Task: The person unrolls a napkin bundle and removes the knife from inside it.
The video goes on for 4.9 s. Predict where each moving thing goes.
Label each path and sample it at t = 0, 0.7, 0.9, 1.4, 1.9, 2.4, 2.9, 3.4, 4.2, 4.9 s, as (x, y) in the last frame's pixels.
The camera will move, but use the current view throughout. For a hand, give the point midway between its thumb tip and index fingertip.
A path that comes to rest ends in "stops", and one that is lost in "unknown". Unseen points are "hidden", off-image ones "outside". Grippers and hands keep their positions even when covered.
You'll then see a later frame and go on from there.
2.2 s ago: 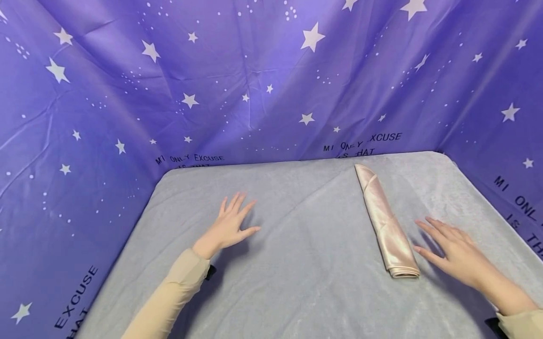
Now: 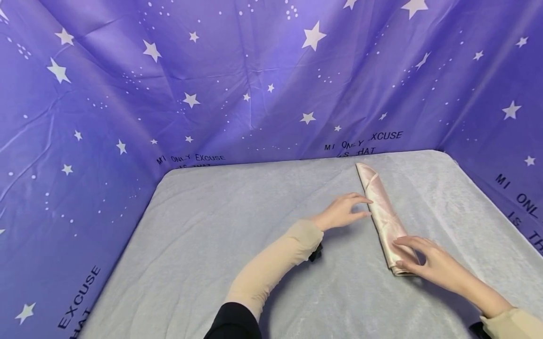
left hand: (376, 209) (392, 211) (393, 212) (392, 215) (390, 219) stops

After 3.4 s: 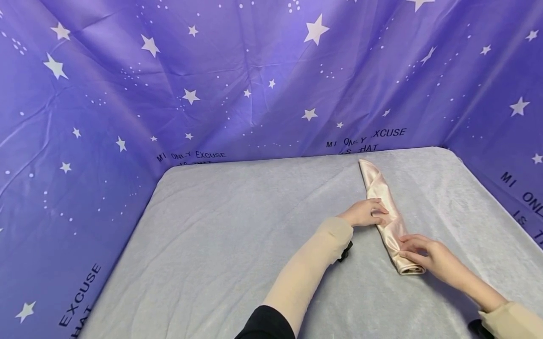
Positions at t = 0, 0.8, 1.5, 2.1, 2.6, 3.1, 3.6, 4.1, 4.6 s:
right hand: (407, 256) (397, 261) (398, 259) (396, 260) (393, 262) (401, 253) (412, 245) (431, 240) (449, 238)

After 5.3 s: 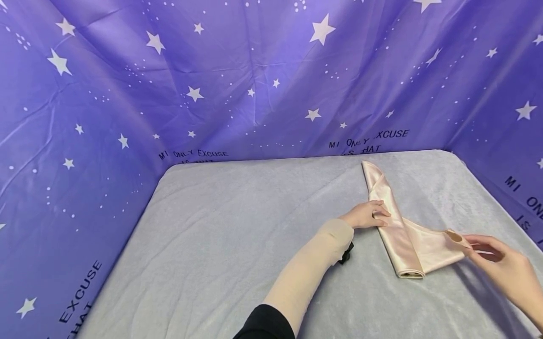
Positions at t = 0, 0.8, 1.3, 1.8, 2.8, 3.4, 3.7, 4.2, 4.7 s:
right hand: (471, 245) (476, 257) (477, 261) (475, 255) (453, 267) (447, 272) (446, 275) (444, 272) (443, 269)

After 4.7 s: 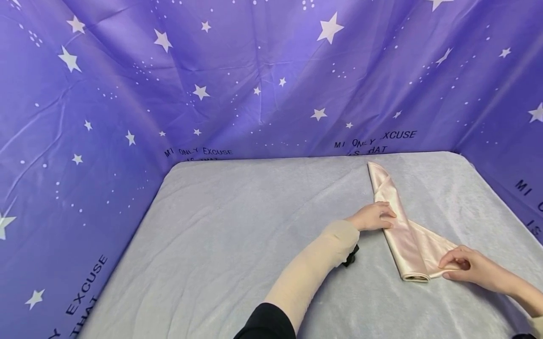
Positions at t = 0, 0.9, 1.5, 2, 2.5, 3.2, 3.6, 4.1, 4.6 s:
pink satin napkin: (407, 233) (408, 239) (411, 238) (411, 237) (411, 237) (405, 236) (399, 235) (394, 234) (393, 234)
left hand: (400, 222) (421, 230) (419, 236) (417, 237) (415, 238) (409, 231) (394, 229) (379, 230) (371, 233)

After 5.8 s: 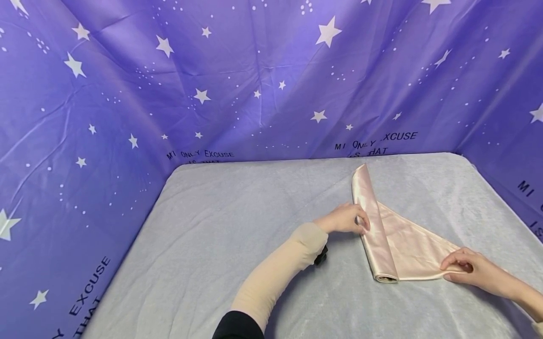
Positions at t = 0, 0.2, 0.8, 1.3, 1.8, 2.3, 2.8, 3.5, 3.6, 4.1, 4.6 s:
left hand: (373, 232) (379, 223) (391, 226) (389, 230) (389, 232) (388, 233) (388, 233) (377, 226) (376, 226) (364, 226) (356, 226)

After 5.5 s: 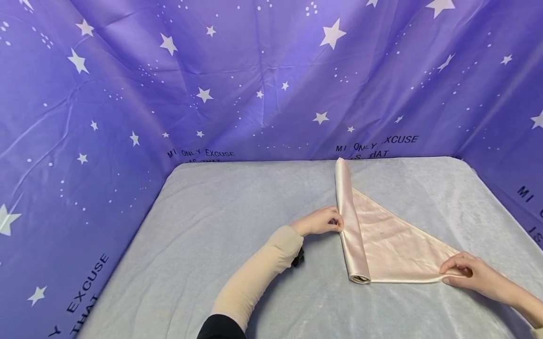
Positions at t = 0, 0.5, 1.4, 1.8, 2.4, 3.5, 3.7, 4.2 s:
left hand: (347, 231) (343, 233) (358, 224) (366, 227) (367, 231) (364, 237) stops

